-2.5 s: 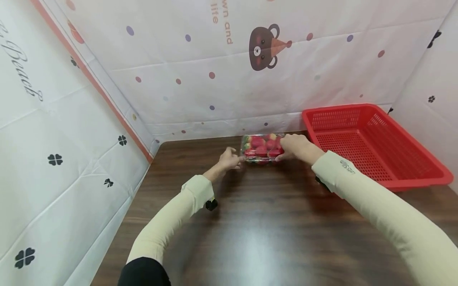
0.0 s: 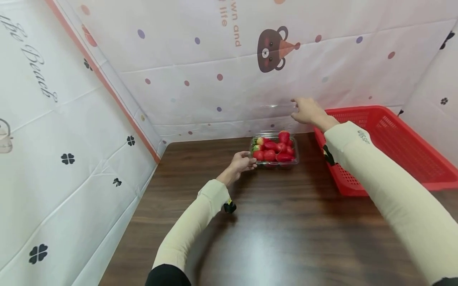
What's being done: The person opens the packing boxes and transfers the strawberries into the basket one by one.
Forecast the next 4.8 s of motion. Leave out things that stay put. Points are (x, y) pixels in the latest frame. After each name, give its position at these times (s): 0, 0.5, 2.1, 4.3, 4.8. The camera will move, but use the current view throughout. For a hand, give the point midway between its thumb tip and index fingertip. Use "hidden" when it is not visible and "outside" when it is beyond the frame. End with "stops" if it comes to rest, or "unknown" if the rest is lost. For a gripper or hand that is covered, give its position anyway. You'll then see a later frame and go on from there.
red strawberry: (284, 137) (285, 135) (290, 118) hidden (331, 152)
left hand: (255, 156) (255, 155) (251, 139) (255, 140) (255, 140)
right hand: (294, 106) (289, 127) (298, 121) unknown

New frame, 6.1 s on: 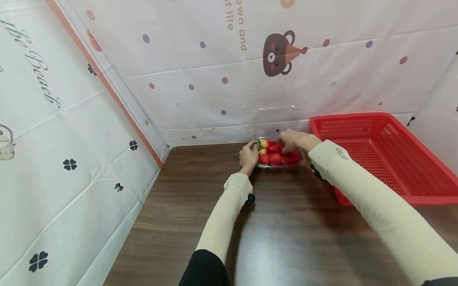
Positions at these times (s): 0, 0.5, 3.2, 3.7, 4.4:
red strawberry: (284, 149) (298, 119) hidden hidden hidden
right hand: (284, 149) (299, 122) (307, 132) (286, 160) (290, 156)

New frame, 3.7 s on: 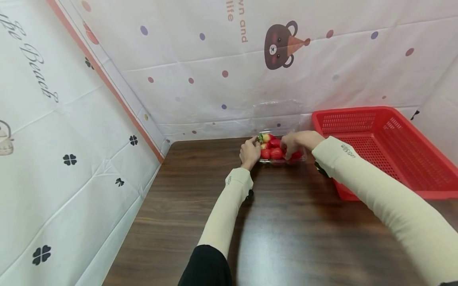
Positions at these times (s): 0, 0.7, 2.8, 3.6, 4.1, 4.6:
red strawberry: (293, 155) (293, 155) (362, 156) hidden hidden hidden
right hand: (288, 156) (291, 151) (353, 156) unknown

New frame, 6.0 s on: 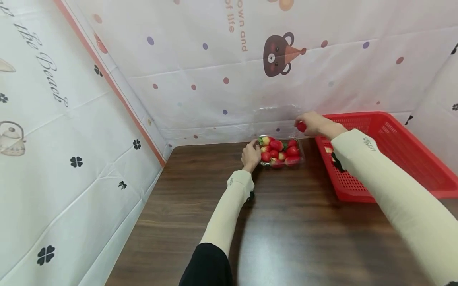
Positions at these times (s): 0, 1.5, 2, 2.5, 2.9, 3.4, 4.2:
red strawberry: (301, 126) hidden hidden (352, 162) stops
red strawberry: (276, 145) (276, 145) (276, 145) (276, 145) (276, 145) (276, 146) (285, 134)

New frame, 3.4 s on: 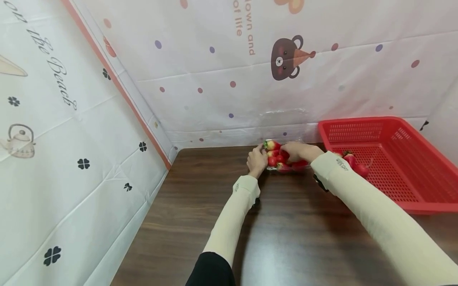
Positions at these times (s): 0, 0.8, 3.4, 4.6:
red strawberry: (283, 150) (292, 138) (350, 171) (350, 171)
right hand: (287, 158) (291, 137) (342, 143) (275, 148)

